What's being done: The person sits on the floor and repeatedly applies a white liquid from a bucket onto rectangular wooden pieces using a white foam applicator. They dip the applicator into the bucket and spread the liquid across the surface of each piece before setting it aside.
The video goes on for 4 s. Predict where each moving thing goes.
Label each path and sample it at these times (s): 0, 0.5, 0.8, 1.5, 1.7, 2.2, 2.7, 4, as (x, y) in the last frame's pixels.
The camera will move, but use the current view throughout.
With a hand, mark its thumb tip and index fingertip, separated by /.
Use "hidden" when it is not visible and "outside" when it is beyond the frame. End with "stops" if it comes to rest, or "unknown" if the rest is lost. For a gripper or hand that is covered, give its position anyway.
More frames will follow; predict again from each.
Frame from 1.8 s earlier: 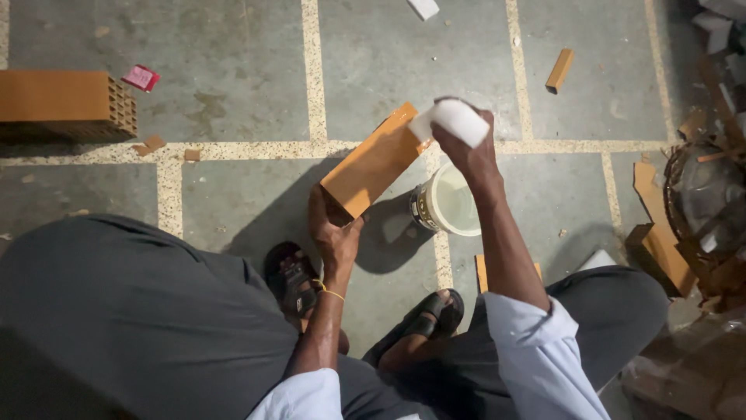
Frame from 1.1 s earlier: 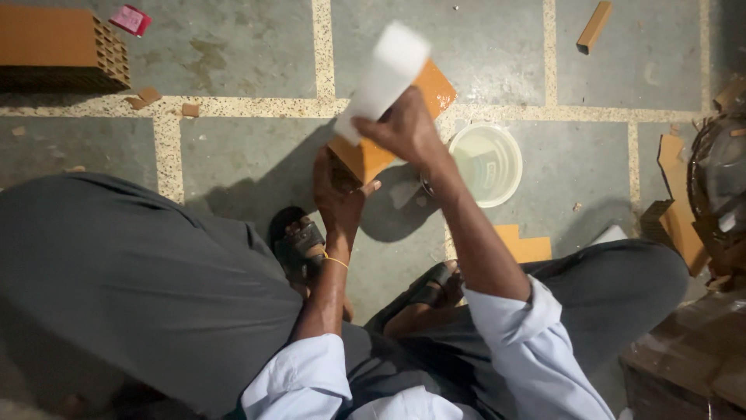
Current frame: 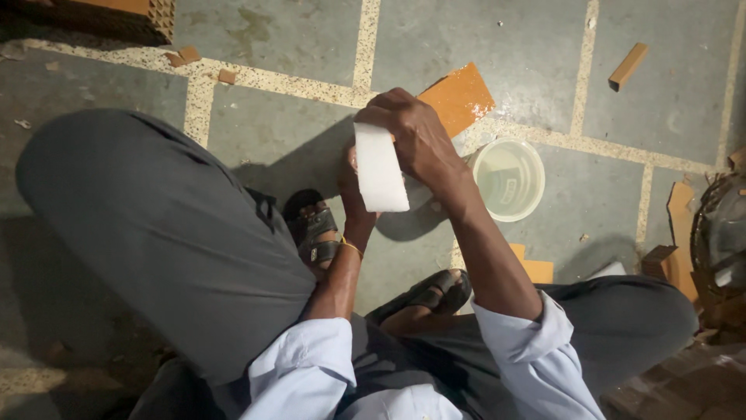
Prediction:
white foam strip: (379, 166) (524, 133) (488, 179) (480, 194) (548, 144) (601, 169) (508, 191) (662, 186)
left hand: (363, 152)/(374, 141) (398, 172)/(371, 138) (407, 182)/(370, 139) (394, 171)/(375, 141) (403, 177)/(374, 141) (404, 183)/(362, 144) stops
right hand: (365, 142)/(361, 121) (488, 127)/(485, 116) (449, 171)/(440, 152) (440, 191)/(434, 167) (507, 134)/(506, 120) (550, 175)/(558, 158) (503, 202)/(506, 180) (624, 194)/(629, 184)

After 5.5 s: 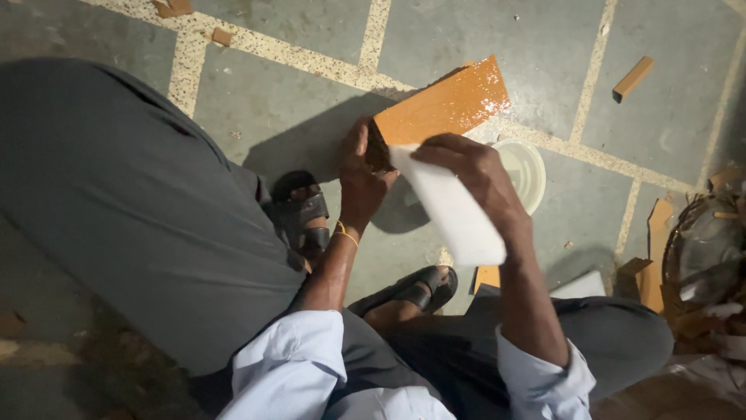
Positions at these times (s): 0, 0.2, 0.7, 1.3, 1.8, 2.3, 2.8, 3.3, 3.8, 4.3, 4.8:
white foam strip: (449, 207) (412, 174) (410, 186) (358, 124) (568, 84) (469, 156) (566, 77) (521, 39) (601, 86) (466, 165) (516, 166)
orange rectangular honeycomb block: (441, 110) (441, 110) (437, 111) (457, 106) (442, 121) (459, 113) (462, 124) (453, 122) (459, 113) (472, 105) (494, 113)
left hand: (401, 161)/(370, 123) (401, 160)/(382, 133) (363, 136)/(377, 130) (398, 168)/(380, 135) (390, 159)/(370, 127) (404, 172)/(377, 126) (398, 173)/(377, 130) (392, 163)/(368, 127) (401, 173)/(369, 122) (402, 168)/(379, 121) (390, 144)/(388, 121)
right hand: (430, 178)/(415, 151) (400, 149)/(395, 119) (406, 162)/(417, 156) (379, 132)/(392, 111) (518, 102)/(530, 100) (431, 158)/(440, 146) (527, 90)/(536, 87) (481, 67)/(498, 48) (543, 107)/(561, 85) (426, 167)/(428, 152) (498, 141)/(509, 130)

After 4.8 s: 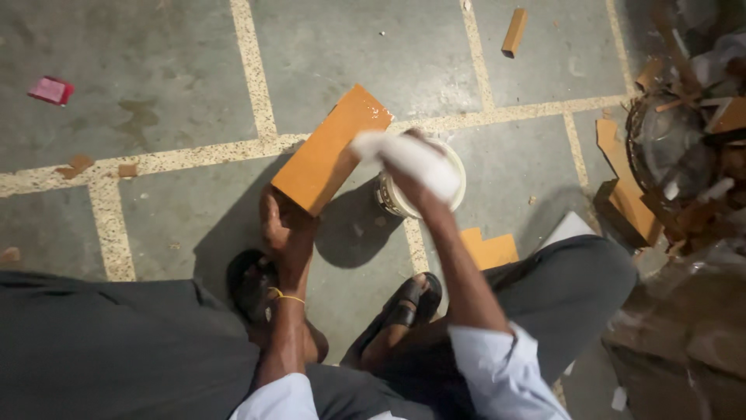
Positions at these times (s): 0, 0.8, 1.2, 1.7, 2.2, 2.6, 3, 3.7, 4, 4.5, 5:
white foam strip: (410, 161) (565, 155) (569, 157) (566, 154) (585, 156) (497, 158) (409, 194) (444, 172) (435, 164) (443, 183) (438, 159)
orange rectangular honeycomb block: (331, 149) (347, 151) (268, 129) (195, 167) stops
orange rectangular honeycomb block: hidden hidden (337, 161) (337, 161) (337, 161) (349, 162) (356, 158) (382, 149) (340, 161) stops
left hand: (289, 203)/(284, 181) (324, 210)/(275, 171) (273, 202)/(197, 193) (221, 215)/(159, 226) (205, 238)/(149, 255) (335, 218)/(278, 183) (330, 215)/(286, 185) (330, 213)/(282, 189) (327, 212)/(264, 190) (263, 196)/(169, 201) (196, 208)/(110, 244)
right hand: (383, 149)/(388, 135) (515, 158)/(533, 135) (529, 160)/(545, 136) (538, 157)/(543, 142) (541, 162)/(558, 132) (465, 178)/(472, 161) (422, 196)/(414, 179) (437, 188)/(436, 175) (426, 181)/(425, 164) (431, 182)/(432, 165) (425, 174)/(426, 153)

